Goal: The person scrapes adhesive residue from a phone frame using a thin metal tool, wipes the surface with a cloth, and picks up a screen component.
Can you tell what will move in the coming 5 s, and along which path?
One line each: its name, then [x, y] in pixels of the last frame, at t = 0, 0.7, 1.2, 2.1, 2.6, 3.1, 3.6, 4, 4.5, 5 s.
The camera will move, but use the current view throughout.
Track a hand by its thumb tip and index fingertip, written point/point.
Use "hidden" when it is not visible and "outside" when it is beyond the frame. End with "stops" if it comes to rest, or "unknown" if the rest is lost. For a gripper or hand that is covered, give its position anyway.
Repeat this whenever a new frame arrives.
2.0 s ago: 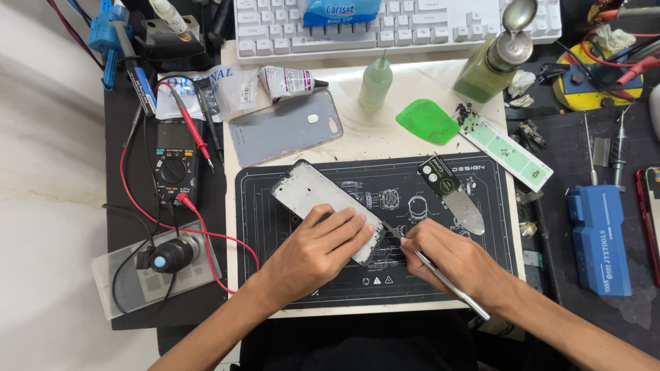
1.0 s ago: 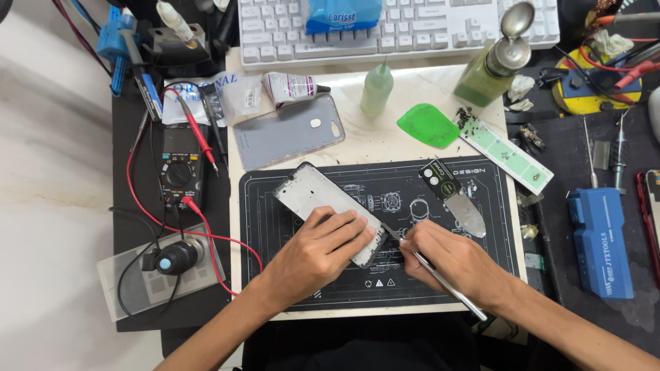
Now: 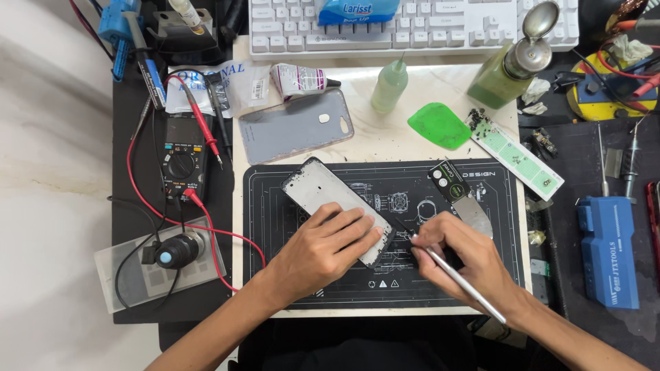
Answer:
thin silver craft knife: [454, 275] [444, 284] [443, 278] [446, 276] [455, 278] [448, 278] [448, 277] [446, 272] [452, 288] [442, 282]
right hand: [419, 256]/[419, 241] [411, 262]/[423, 253] [409, 261]/[415, 250] [407, 254]/[412, 241] [414, 258]/[422, 249] [408, 259]/[415, 244] [408, 259]/[414, 246] [406, 256]/[409, 242] [416, 268]/[420, 253] [411, 267]/[419, 255]

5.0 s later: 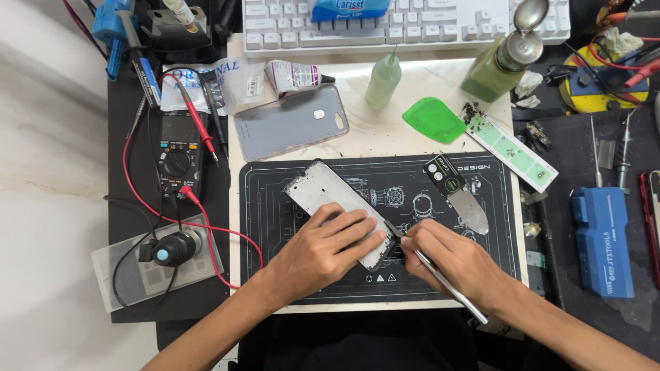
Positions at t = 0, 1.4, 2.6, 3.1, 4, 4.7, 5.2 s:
thin silver craft knife: [438, 274] [431, 266] [447, 289] [519, 265] [526, 274] [530, 282] [484, 288]
right hand: [407, 261]/[415, 248] [402, 253]/[405, 239] [410, 266]/[424, 255] [478, 231]/[486, 219] [501, 242]/[514, 237] [506, 253]/[518, 243] [449, 268]/[455, 251]

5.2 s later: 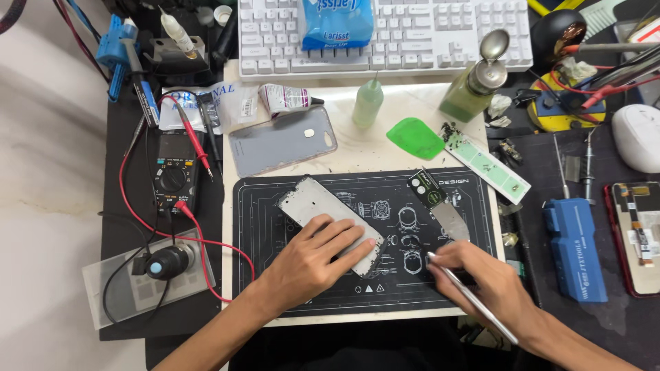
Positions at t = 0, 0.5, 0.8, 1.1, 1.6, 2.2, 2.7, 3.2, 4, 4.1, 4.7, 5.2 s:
thin silver craft knife: [467, 294] [434, 281] [428, 282] [430, 286] [431, 287] [431, 287] [431, 283] [428, 277] [439, 288] stops
right hand: [435, 277]/[439, 260] [400, 268]/[404, 254] [399, 269]/[404, 254] [399, 266]/[408, 258] [396, 265]/[412, 261] [394, 264]/[408, 261] [394, 263]/[403, 255] [393, 260]/[396, 248] [406, 270]/[411, 260] [405, 272]/[410, 259] stops

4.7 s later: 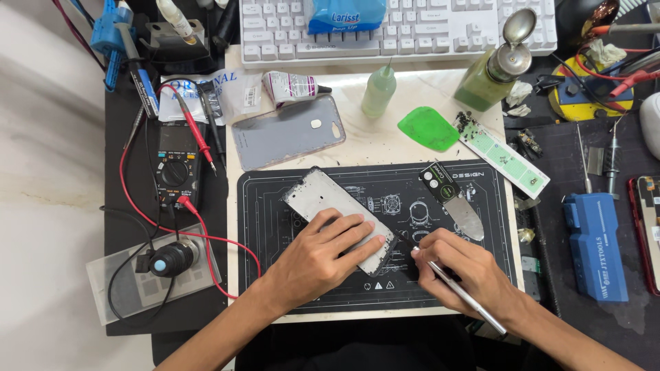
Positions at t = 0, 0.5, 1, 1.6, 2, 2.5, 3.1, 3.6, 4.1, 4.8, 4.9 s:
silver phone frame with black edge: [339, 221] [340, 221] [341, 220] [353, 220] [373, 209] [372, 209] [373, 210] [377, 218] stops
thin silver craft knife: [456, 286] [453, 283] [449, 277] [458, 282] [484, 281] [480, 279] [479, 276] [475, 278] [479, 278] [473, 277] [470, 275]
left hand: [356, 257]/[379, 236] [355, 258]/[380, 237] [355, 258]/[379, 239] [363, 260]/[391, 242] [388, 248]/[410, 224] [388, 246]/[413, 226] [390, 249]/[414, 227] [392, 256]/[416, 234] stops
right hand: [421, 271]/[421, 256] [417, 270]/[417, 253] [416, 267]/[417, 254] [424, 272]/[422, 253] [446, 261]/[455, 249] [441, 262]/[448, 245] [439, 260]/[449, 245] [436, 259]/[444, 246] [435, 260]/[441, 243] [435, 256]/[439, 244] [434, 254]/[441, 245]

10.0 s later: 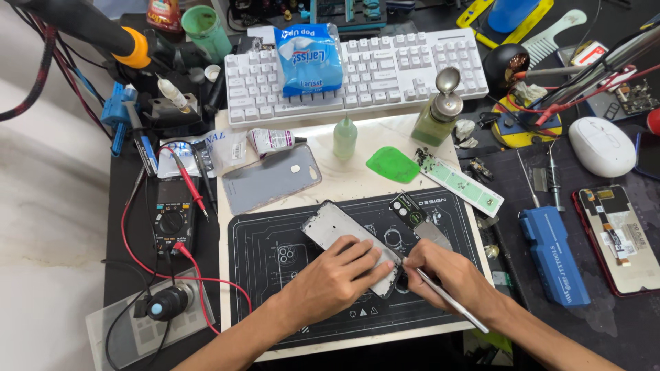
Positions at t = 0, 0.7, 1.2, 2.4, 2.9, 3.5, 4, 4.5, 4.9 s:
silver phone frame with black edge: [352, 248] [369, 246] [388, 230] [389, 241] [390, 241] [393, 240] [390, 237] stops
thin silver craft knife: [442, 293] [451, 266] [466, 268] [451, 268] [470, 271] [489, 242] [517, 237] [522, 236] [525, 234]
left hand: [367, 282]/[387, 261] [377, 288]/[400, 269] [398, 271]/[421, 253] [398, 283]/[420, 265] [402, 275]/[433, 262] [404, 271]/[438, 264] [396, 270]/[431, 259] stops
right hand: [406, 276]/[411, 266] [406, 258]/[405, 254] [427, 239]/[430, 230] [428, 258]/[431, 242] [429, 253]/[439, 238] [443, 229]/[448, 237] [480, 224]/[485, 211] [489, 229]/[493, 218] [477, 220]/[492, 219]

